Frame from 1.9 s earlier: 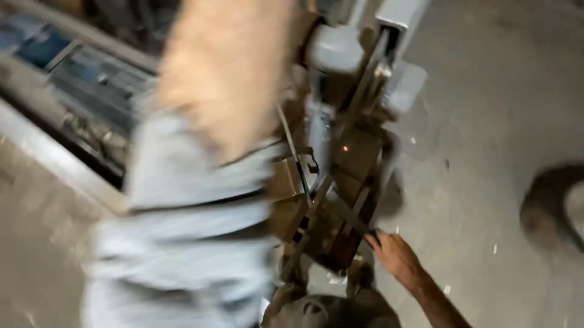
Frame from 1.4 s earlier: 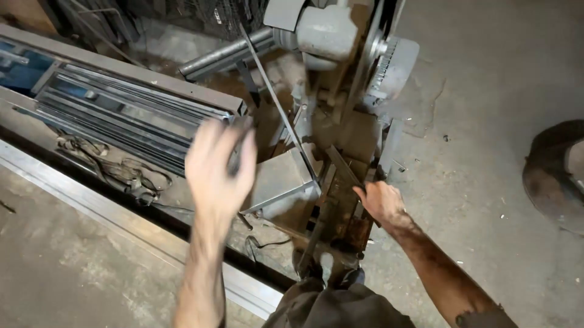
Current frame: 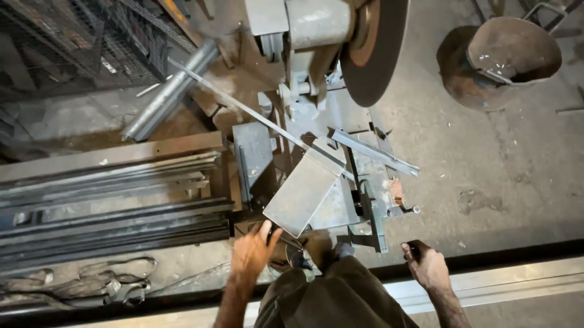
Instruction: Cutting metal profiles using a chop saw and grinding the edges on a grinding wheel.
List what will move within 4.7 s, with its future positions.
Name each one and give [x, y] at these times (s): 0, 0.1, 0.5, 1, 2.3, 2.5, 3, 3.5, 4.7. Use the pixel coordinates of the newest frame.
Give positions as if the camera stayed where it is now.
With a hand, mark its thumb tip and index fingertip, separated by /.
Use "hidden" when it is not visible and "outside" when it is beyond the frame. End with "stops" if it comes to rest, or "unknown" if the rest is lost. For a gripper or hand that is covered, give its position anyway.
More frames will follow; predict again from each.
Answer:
steel vise T-handle: [287, 242] [287, 242] [283, 234] [272, 234] [268, 233] [266, 235] [263, 239] [262, 236] [270, 240]
left hand: [278, 229]/[266, 224] [277, 230]/[266, 226] [268, 223]/[259, 226] [250, 213]/[242, 223] [221, 200]/[239, 211] [223, 193]/[240, 210] [211, 193]/[229, 207] [228, 184]/[237, 202] [233, 186]/[239, 190]
right hand: [404, 244]/[411, 248] [400, 245]/[406, 248] [409, 247]/[413, 249] [417, 257]/[423, 256] [407, 266]/[411, 268] [411, 270]/[413, 271] [438, 298]/[442, 298] [434, 282]/[434, 279] [357, 223]/[357, 211]

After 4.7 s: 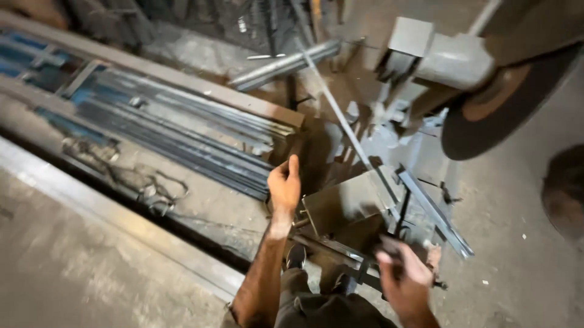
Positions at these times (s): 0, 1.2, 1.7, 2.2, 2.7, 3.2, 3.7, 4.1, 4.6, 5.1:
steel vise T-handle: [296, 221] [280, 189] [286, 199] [293, 202] [290, 202] [290, 203] [295, 207] [298, 218] [290, 207] [294, 208]
left hand: [294, 159]/[295, 166] [259, 172]/[281, 165] [279, 174]/[281, 171] [283, 168]/[286, 170] [276, 175]/[277, 179] [278, 176]/[277, 180] [283, 183]/[284, 188] [306, 187]/[294, 191] [274, 183]/[279, 177] [282, 189]/[279, 186]
right hand: [383, 252]/[389, 242] [275, 164]/[282, 134] [298, 251]/[300, 253] [308, 231]/[302, 230] [302, 231]/[305, 230] [302, 232]/[305, 231] [309, 235]/[307, 233] [318, 241]/[304, 242] [310, 237]/[300, 242] [312, 236]/[298, 244]

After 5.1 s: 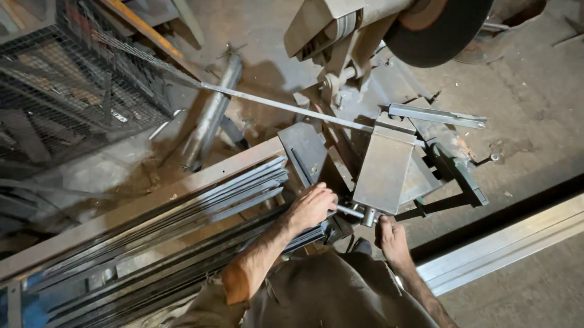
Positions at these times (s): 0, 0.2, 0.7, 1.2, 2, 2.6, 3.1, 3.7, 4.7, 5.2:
steel vise T-handle: [352, 212] [350, 213] [353, 212] [356, 215] [363, 221] [363, 222] [367, 221] [372, 226] [367, 223] [358, 220]
left hand: [333, 208]/[328, 208] [331, 209]/[329, 210] [334, 207]/[328, 209] [337, 208]/[329, 209] [346, 206]/[333, 210] [346, 212]/[337, 215] [353, 217]/[345, 216] [341, 222]/[342, 206] [341, 201]/[337, 203] [321, 194]/[317, 194]
right hand: [384, 218]/[379, 235] [384, 219]/[379, 233] [380, 224]/[376, 224] [381, 226]/[374, 221] [385, 227]/[372, 238] [386, 227]/[379, 242] [390, 228]/[384, 236] [395, 229]/[392, 247] [378, 234]/[365, 240] [344, 222]/[346, 214]

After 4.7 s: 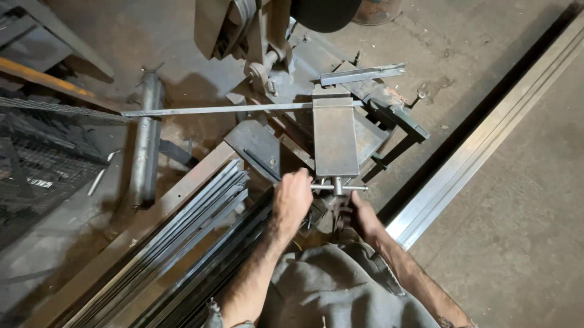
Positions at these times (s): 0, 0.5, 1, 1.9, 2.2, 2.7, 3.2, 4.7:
long steel angle profile: [243, 108] [243, 108] [243, 108] [229, 112] [228, 111] [174, 77] [78, 21] hidden
left hand: [307, 176]/[305, 179] [287, 175]/[283, 177] [251, 158]/[248, 158] [247, 123]/[241, 103] [241, 114]/[240, 105] [217, 88]/[217, 85] [112, 32]/[103, 28] [357, 153]/[360, 141]
right hand: [351, 195]/[341, 205] [316, 194]/[316, 187] [314, 217]/[327, 197] [311, 206]/[305, 179] [363, 242]/[363, 212] [387, 263]/[396, 244] [380, 256]/[381, 234] unknown

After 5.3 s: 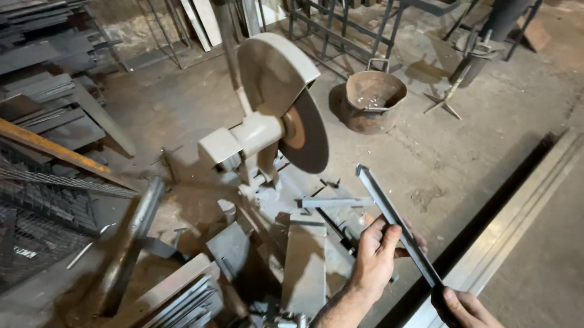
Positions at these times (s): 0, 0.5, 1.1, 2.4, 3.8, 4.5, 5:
long steel angle profile: [429, 272] [433, 252] [432, 188] [422, 162] [411, 161] [405, 161] [409, 158]
left hand: [398, 225]/[408, 227] [398, 212]/[407, 214] [400, 162]/[407, 162] [376, 154]/[381, 151] [368, 152]/[373, 149] stops
right hand: [450, 294]/[443, 302] [444, 270]/[443, 262] [435, 198]/[435, 194] [420, 168]/[424, 169] [404, 166]/[406, 166] [399, 165]/[400, 166] [403, 162]/[403, 160]

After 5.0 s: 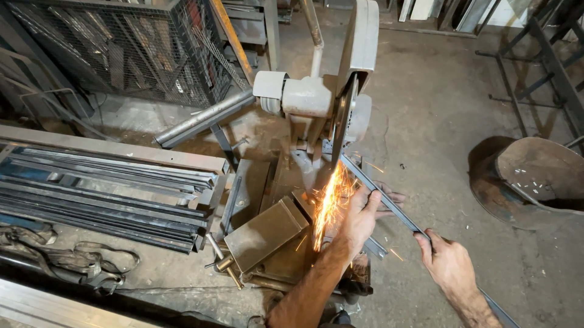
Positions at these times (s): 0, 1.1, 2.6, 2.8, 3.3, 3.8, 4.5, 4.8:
long steel angle profile: [423, 237] [430, 238] [423, 257] [422, 257] [415, 258] [423, 237] [428, 233] [429, 236]
left hand: [377, 190]/[386, 191] [377, 191]/[387, 190] [408, 215]/[409, 208] [409, 217]/[408, 209] [409, 217]/[401, 215] [383, 195]/[390, 194] [378, 189]/[386, 185] [378, 190]/[385, 185]
right hand: [417, 236]/[423, 236] [422, 239]/[432, 234] [429, 257]/[428, 279] [428, 255]/[430, 279] [422, 258]/[426, 282] [420, 239]/[425, 249] [419, 231]/[427, 234] [418, 233]/[425, 232]

